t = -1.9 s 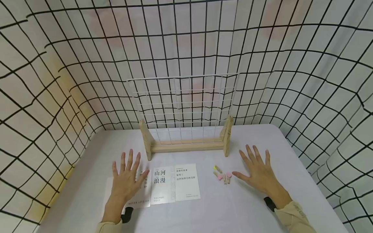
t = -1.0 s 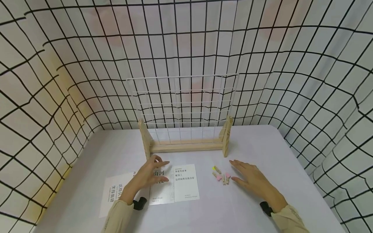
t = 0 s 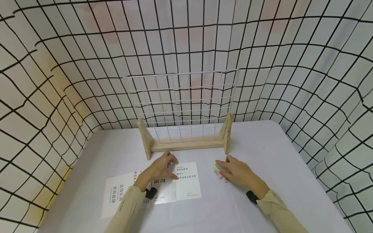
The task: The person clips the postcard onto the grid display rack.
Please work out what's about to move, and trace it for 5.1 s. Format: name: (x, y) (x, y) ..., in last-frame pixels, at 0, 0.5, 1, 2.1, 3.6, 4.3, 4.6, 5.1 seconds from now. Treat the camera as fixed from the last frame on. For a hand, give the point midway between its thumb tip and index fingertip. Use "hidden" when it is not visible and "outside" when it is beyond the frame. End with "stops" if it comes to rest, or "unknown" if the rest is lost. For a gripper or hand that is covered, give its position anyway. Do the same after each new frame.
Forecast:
white postcard with three lines of small text: (188, 181) (188, 180) (189, 181) (187, 175) (163, 123) (153, 108) (155, 107) (156, 105)
wooden clip with yellow decoration: (217, 167) (216, 167) (219, 166) (219, 159) (209, 151) (202, 149) (194, 139) (182, 111)
left hand: (181, 171) (181, 170) (182, 168) (180, 157) (151, 110) (142, 94) (143, 91) (143, 91)
right hand: (221, 167) (220, 166) (222, 168) (222, 160) (213, 151) (205, 148) (198, 138) (188, 110)

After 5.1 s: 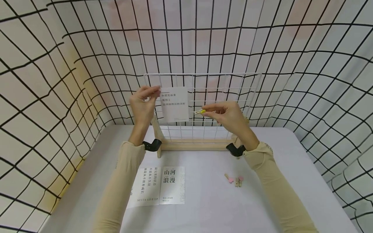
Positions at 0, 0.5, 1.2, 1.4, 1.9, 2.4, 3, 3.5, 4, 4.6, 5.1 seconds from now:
wooden clip with yellow decoration: (200, 112) (197, 90) (185, 86) (183, 86) (182, 86) stops
left hand: (162, 89) (164, 89) (164, 89) (163, 89) (163, 89) (164, 89) (163, 88) (163, 89) (160, 93) (169, 144) (170, 166)
right hand: (206, 112) (201, 92) (190, 86) (188, 86) (187, 87) (185, 86) (184, 86) (184, 86) (189, 87) (217, 134) (232, 166)

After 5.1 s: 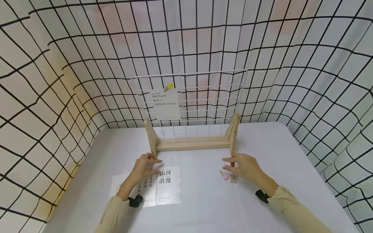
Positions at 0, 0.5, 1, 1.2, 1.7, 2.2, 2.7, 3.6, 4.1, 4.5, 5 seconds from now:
white postcard with four large characters: (168, 185) (168, 185) (169, 185) (170, 185) (174, 187) (175, 188) (175, 188) (184, 183) (191, 172) (201, 154) (214, 123)
wooden clip with pink decoration: (224, 175) (223, 174) (222, 175) (222, 175) (222, 176) (222, 177) (223, 177) (226, 170) (229, 163) (236, 155) (244, 141)
left hand: (164, 166) (164, 170) (165, 171) (165, 172) (164, 171) (166, 177) (166, 176) (174, 165) (181, 155) (191, 139) (202, 109)
right hand: (225, 163) (227, 174) (227, 176) (227, 177) (227, 177) (227, 178) (227, 178) (230, 169) (235, 165) (241, 156) (249, 142)

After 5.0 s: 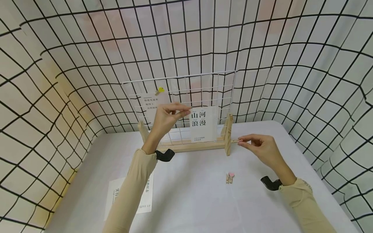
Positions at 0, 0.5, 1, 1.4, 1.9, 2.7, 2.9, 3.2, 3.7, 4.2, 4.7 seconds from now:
white postcard with four large characters: (203, 124) (202, 111) (202, 107) (203, 106) (203, 105) (204, 104) (204, 104) (203, 104) stops
wooden clip with pink decoration: (236, 141) (234, 142) (233, 142) (232, 142) (229, 119) (212, 87) (211, 86) (210, 85) (207, 86) stops
left hand: (193, 111) (192, 97) (192, 94) (193, 92) (193, 91) (193, 89) (193, 90) (192, 90) (191, 89) stops
right hand: (242, 142) (239, 143) (239, 143) (238, 142) (234, 122) (218, 87) (216, 85) (214, 84) (212, 84) stops

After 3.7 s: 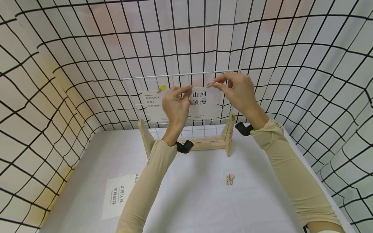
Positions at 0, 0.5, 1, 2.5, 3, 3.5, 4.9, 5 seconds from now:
white Never Give Up postcard: (136, 177) (136, 177) (136, 177) (136, 177) (136, 177) (136, 177) (139, 185) (142, 183)
small wooden clip with pink heart: (231, 178) (231, 178) (231, 178) (231, 178) (231, 178) (230, 180) (236, 190) (233, 192)
left hand: (194, 88) (193, 88) (192, 88) (143, 159) (138, 176) (136, 181) (131, 172) (131, 172)
right hand: (216, 83) (214, 83) (213, 83) (236, 154) (231, 171) (231, 179) (238, 191) (236, 192)

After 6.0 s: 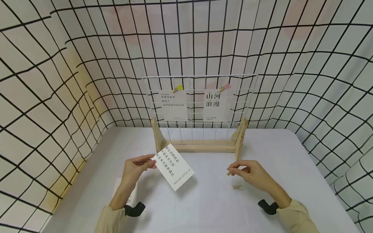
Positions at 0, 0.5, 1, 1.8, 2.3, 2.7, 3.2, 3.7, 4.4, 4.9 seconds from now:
white Never Give Up postcard: (173, 168) (177, 150) (179, 144) (178, 136) (178, 138) (179, 132) stops
small wooden clip with pink heart: (230, 173) (224, 163) (222, 155) (213, 144) (208, 141) (204, 140) (192, 128) (184, 122) (181, 122) (180, 122)
left hand: (157, 158) (160, 151) (163, 148) (165, 143) (165, 143) (167, 140) (167, 139) stops
right hand: (232, 170) (227, 161) (226, 154) (218, 145) (214, 141) (210, 138) (197, 129) (189, 124) (187, 121) (185, 120)

